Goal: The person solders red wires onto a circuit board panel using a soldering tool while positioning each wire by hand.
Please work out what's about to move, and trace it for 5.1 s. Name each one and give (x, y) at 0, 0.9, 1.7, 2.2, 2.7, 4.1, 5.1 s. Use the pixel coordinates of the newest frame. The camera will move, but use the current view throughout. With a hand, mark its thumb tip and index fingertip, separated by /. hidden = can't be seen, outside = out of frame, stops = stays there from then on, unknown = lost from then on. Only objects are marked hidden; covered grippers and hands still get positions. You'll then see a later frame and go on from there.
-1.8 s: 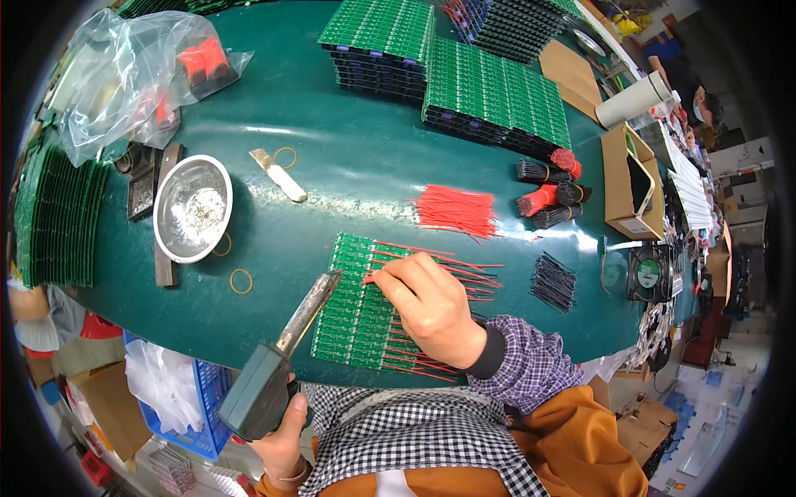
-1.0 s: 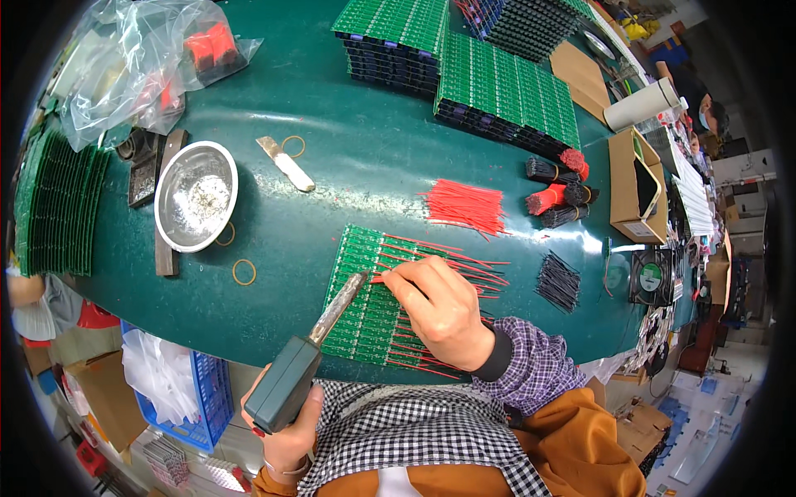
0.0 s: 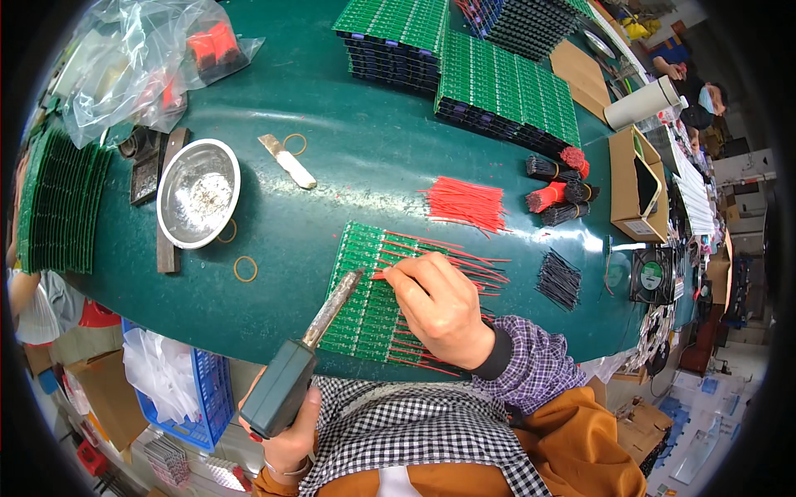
dark green soldering gun: (290, 369) (298, 368) (286, 375) (294, 375) (296, 374) (297, 380) (285, 389)
small bunch of red wires: (379, 276) (378, 282) (378, 284) (375, 290) (376, 291) (372, 299) (373, 304)
left hand: (310, 393)/(290, 369) (316, 393)/(300, 377) (310, 400)/(288, 381) (313, 400)/(294, 381) (315, 400)/(300, 383) (315, 407)/(300, 389) (309, 412)/(288, 393)
right hand: (399, 286)/(393, 270) (399, 303)/(391, 281) (401, 299)/(391, 282) (397, 310)/(387, 290) (396, 307)/(387, 290) (395, 316)/(383, 298) (400, 321)/(384, 306)

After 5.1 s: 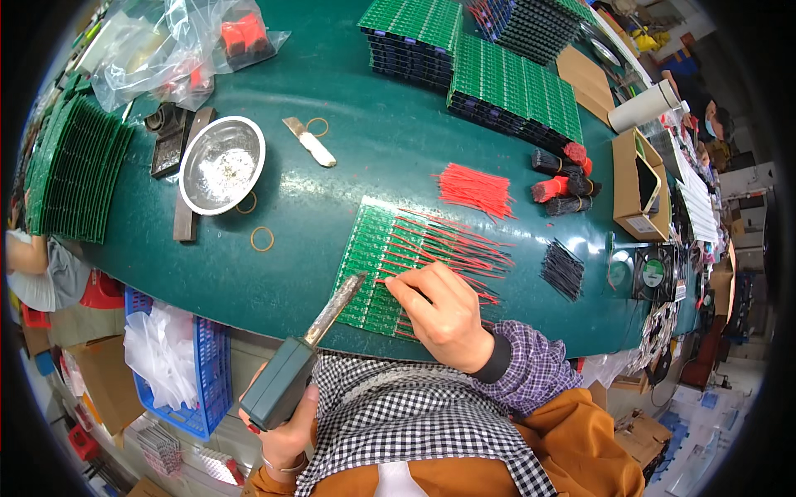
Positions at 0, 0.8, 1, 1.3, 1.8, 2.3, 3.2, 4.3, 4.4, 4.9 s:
dark green soldering gun: (290, 365) (300, 362) (296, 364) (291, 368) (284, 365) (285, 366) (300, 367) (273, 371) (269, 370) (264, 377)
small bunch of red wires: (383, 281) (385, 280) (385, 280) (385, 279) (464, 276) (384, 282) (380, 286) hidden hidden hidden
left hand: (312, 389)/(292, 369) (318, 389)/(301, 371) (316, 390)/(301, 373) (311, 395)/(293, 376) (306, 392)/(285, 370) (312, 392)/(294, 379) (320, 394)/(305, 380) (298, 394)/(276, 375) stops
right hand: (408, 300)/(394, 282) (407, 294)/(394, 280) (406, 293)/(394, 281) (405, 293)/(394, 280) (478, 288)/(475, 277) (401, 292)/(394, 284) (399, 298)/(391, 288) (398, 312)/(391, 282) (401, 326)/(396, 278) (450, 325)/(451, 299)

